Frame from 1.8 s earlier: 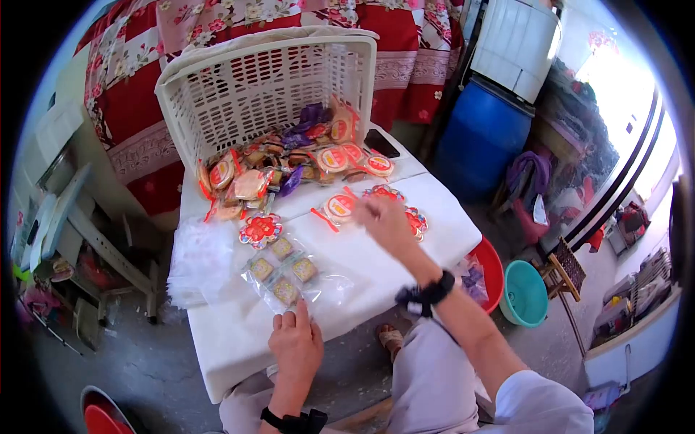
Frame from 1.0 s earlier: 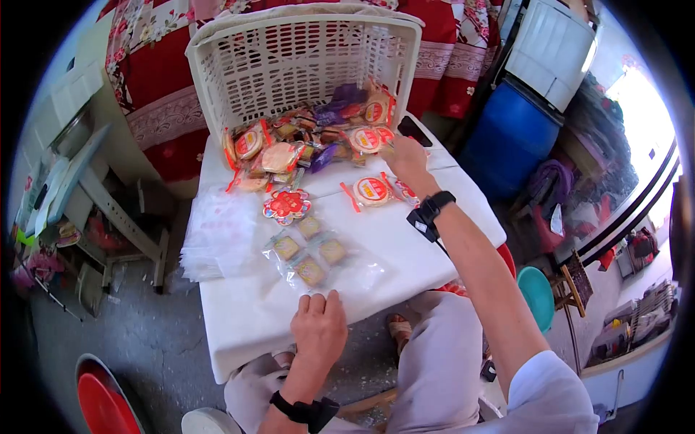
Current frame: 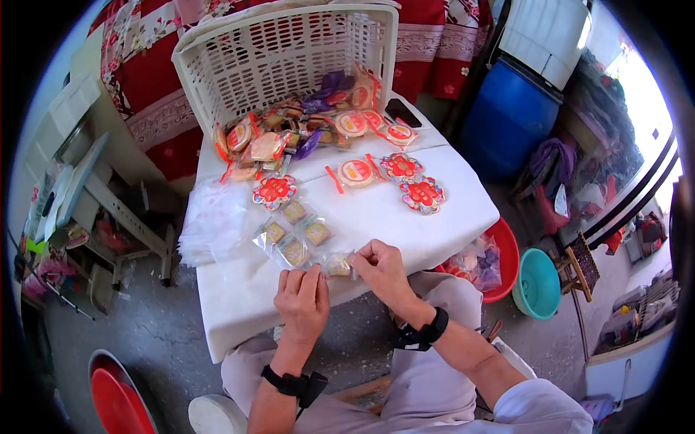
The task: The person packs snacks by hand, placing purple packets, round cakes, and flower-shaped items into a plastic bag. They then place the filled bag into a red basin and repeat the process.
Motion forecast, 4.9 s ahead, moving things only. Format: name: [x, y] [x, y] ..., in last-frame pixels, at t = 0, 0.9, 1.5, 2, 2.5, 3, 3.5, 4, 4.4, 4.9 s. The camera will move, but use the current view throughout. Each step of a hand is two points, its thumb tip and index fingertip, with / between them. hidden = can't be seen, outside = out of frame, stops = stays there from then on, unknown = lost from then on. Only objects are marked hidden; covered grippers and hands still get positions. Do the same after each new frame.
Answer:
clear plastic bag of square cakes: [298, 241] [299, 240] [299, 242] [312, 243] [379, 291] [519, 296] [494, 256] hidden hidden hidden
small wrapped square cake: [339, 265] [323, 256] [305, 239] [312, 241] [366, 290] [512, 286] hidden hidden hidden hidden
clear plastic bag: hidden hidden hidden hidden hidden hidden hidden hidden [238, 243] [279, 243]
left hand: [320, 273]/[317, 264] [318, 274]/[317, 264] [326, 288]/[324, 269] [331, 292]/[333, 276] [397, 333]/[400, 328] [387, 322]/[378, 300] [375, 299]/[367, 282] [331, 278]/[332, 267] [247, 265]/[250, 262] [297, 276]/[296, 271]
right hand: [350, 253]/[356, 257] [337, 267]/[336, 270] [345, 261]/[349, 274] [360, 241]/[370, 242] [403, 291]/[386, 273] [546, 296]/[534, 275] [515, 265]/[510, 267] [467, 205]/[448, 201] [260, 257]/[251, 237] [319, 264]/[313, 260]

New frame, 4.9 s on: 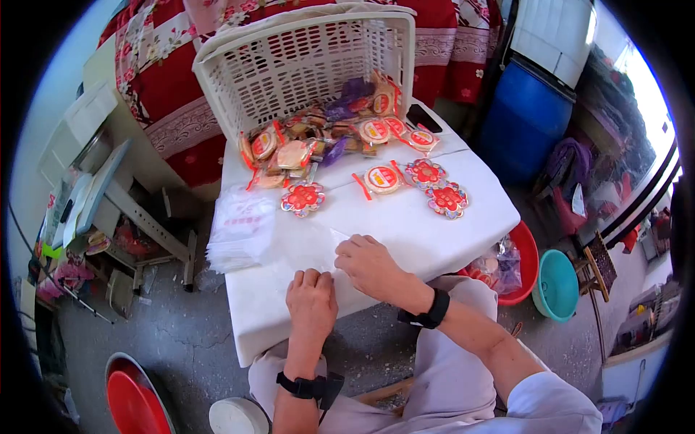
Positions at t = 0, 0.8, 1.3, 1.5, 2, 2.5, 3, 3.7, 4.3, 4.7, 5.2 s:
clear plastic bag: [311, 250] [336, 241] [341, 239] [349, 242] [352, 242] [345, 248] [350, 242] [342, 243] [332, 247] [323, 241] [328, 236]
red flower-shaped snack pack: [446, 199] [446, 199] [446, 199] [446, 199] [445, 210] [400, 263] [354, 244] [316, 236] stops
red flower-shaped snack pack: [303, 197] [303, 197] [303, 197] [303, 197] [303, 197] [303, 197] [303, 197] [303, 197] [295, 195] [357, 211] [395, 265]
left hand: [328, 281]/[328, 276] [335, 260]/[332, 268] [358, 279]/[362, 270] [361, 281]/[365, 268] [367, 274]/[364, 264] [370, 271]/[370, 259] [371, 272]/[371, 255] [369, 282]/[367, 261] [371, 284]/[369, 267] [356, 275]/[352, 259] [360, 266]/[357, 253]
right hand: [350, 269]/[344, 265] [372, 250]/[372, 255] [383, 247]/[392, 236] [432, 206]/[438, 195] [458, 211]/[459, 218] [415, 254]/[421, 265] [392, 260]/[380, 259] [397, 224]/[403, 244] [297, 208]/[305, 195] [366, 210]/[366, 220] [407, 251]/[405, 263]

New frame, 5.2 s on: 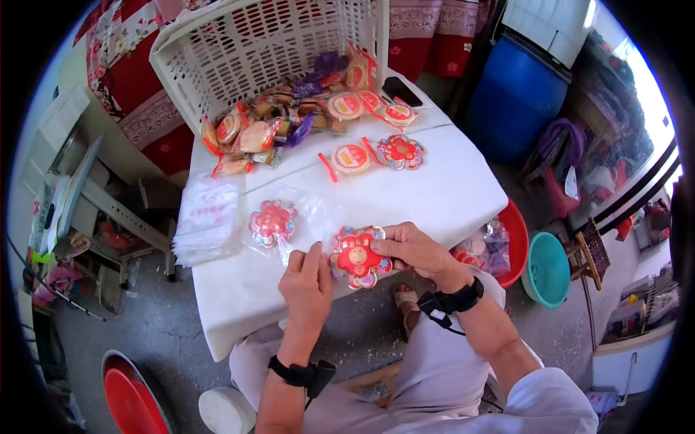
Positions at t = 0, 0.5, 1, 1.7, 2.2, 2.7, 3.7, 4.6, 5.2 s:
clear plastic bag: [287, 226] [288, 226] [289, 228] [296, 228] [294, 234] [291, 237] [386, 293] [488, 246] [488, 246]
red flower-shaped snack pack: [274, 222] [274, 222] [274, 222] [274, 222] [268, 230] [268, 230] [404, 288] hidden hidden
red flower-shaped snack pack: [359, 256] [361, 254] [343, 262] [324, 250] [292, 240] [302, 243] [432, 309] hidden hidden
left hand: [322, 257]/[319, 243] [317, 262]/[315, 242] [314, 261]/[309, 245] [321, 263]/[320, 256] [313, 266]/[311, 254] [333, 288]/[329, 263] [426, 353]/[432, 343] [363, 291]/[361, 278] [207, 267]/[209, 265]
right hand: [372, 241]/[371, 254] [375, 237]/[368, 247] [356, 246]/[359, 260] [340, 248]/[340, 260] [325, 237]/[319, 245] [344, 230]/[348, 217] [448, 308]/[430, 292] [493, 269]/[486, 270] [201, 230]/[209, 213]

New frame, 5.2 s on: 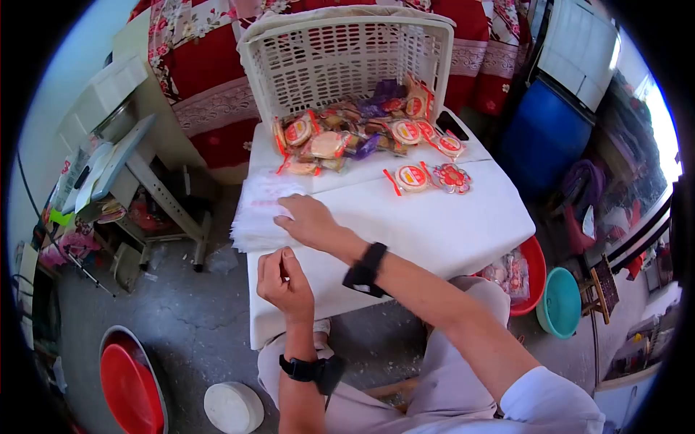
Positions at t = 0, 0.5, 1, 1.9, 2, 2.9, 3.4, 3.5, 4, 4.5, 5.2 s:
clear plastic bag: hidden [275, 207] [347, 219] [365, 232] [365, 230] [372, 223] [372, 227] [370, 226] [374, 226] [366, 228] [360, 221]
round rice cake in red-edged wrapper: [409, 178] [409, 178] [409, 178] [409, 178] [409, 178] [409, 178] [409, 178] [409, 178] [408, 174] [413, 255] [406, 259]
left hand: [286, 248]/[287, 247] [290, 249]/[290, 247] [360, 255]/[359, 238] [374, 259]/[376, 258] [375, 262]/[376, 263] [358, 257]/[357, 252] [370, 266]/[374, 257] [369, 268]/[374, 258] [372, 268]/[376, 255] [372, 257]/[372, 250] [372, 256]/[373, 251]
right hand: [273, 217]/[280, 203] [287, 217]/[291, 213] [375, 243]/[373, 235] [393, 252]/[396, 246] [390, 256]/[394, 250] [406, 242]/[404, 233] [402, 250]/[404, 232] [403, 235]/[406, 221] [405, 178]/[409, 174] [443, 232]/[441, 251] [443, 263]/[437, 250]

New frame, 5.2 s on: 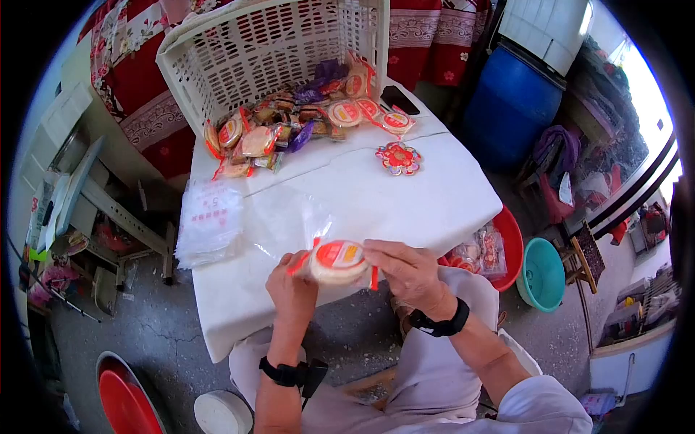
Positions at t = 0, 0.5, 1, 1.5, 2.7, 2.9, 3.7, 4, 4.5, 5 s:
clear plastic bag: [289, 222] [289, 222] [287, 224] [289, 221] [291, 225] [295, 231] [299, 238] [310, 232] [297, 225] [303, 228]
round rice cake in red-edged wrapper: [338, 261] [339, 263] [341, 268] [334, 253] [269, 219] [281, 223] stops
round rice cake in red-edged wrapper: [344, 113] [344, 113] [344, 113] [344, 113] [344, 113] [344, 113] [341, 118] [351, 145] [350, 290] [324, 253]
left hand: [307, 259]/[307, 254] [293, 256]/[294, 246] [293, 256]/[294, 247] [291, 260]/[292, 242] [283, 268]/[288, 260] [291, 276]/[287, 257] [307, 272]/[301, 254] [311, 276]/[308, 260] [306, 268]/[305, 256] [318, 276]/[320, 255]
right hand: [381, 262]/[368, 251] [377, 263]/[367, 256] [379, 260]/[368, 257] [370, 269]/[361, 256] [289, 291]/[290, 272] [313, 264]/[316, 250] [338, 119]/[357, 107] [365, 132]/[372, 135] [375, 271]/[376, 276] [351, 243]/[353, 250]

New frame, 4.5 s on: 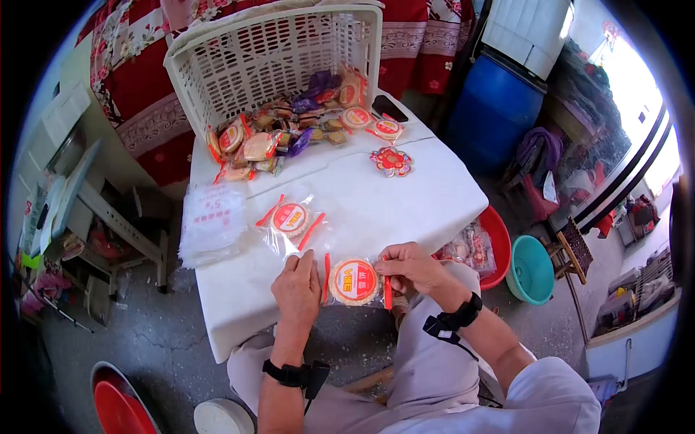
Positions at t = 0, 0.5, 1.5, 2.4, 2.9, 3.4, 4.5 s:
clear plastic bag: [298, 226] [303, 228] [301, 238] [517, 226] [477, 247] stops
round rice cake in red-edged wrapper: [290, 219] [290, 219] [278, 224] [519, 212] hidden hidden hidden
round rice cake in red-edged wrapper: [354, 281] [328, 247] [310, 245] [528, 232] hidden hidden hidden
left hand: [311, 262]/[310, 251] [323, 268]/[326, 248] [333, 279]/[334, 264] [360, 285]/[355, 266] [346, 277]/[351, 259] [247, 256]/[249, 254] [332, 269]/[325, 251]
right hand: [377, 262]/[378, 267] [354, 236]/[355, 243] [371, 234]/[375, 229] [531, 242]/[530, 231] [491, 262]/[486, 261] [261, 228]/[261, 207] [336, 242]/[337, 240]

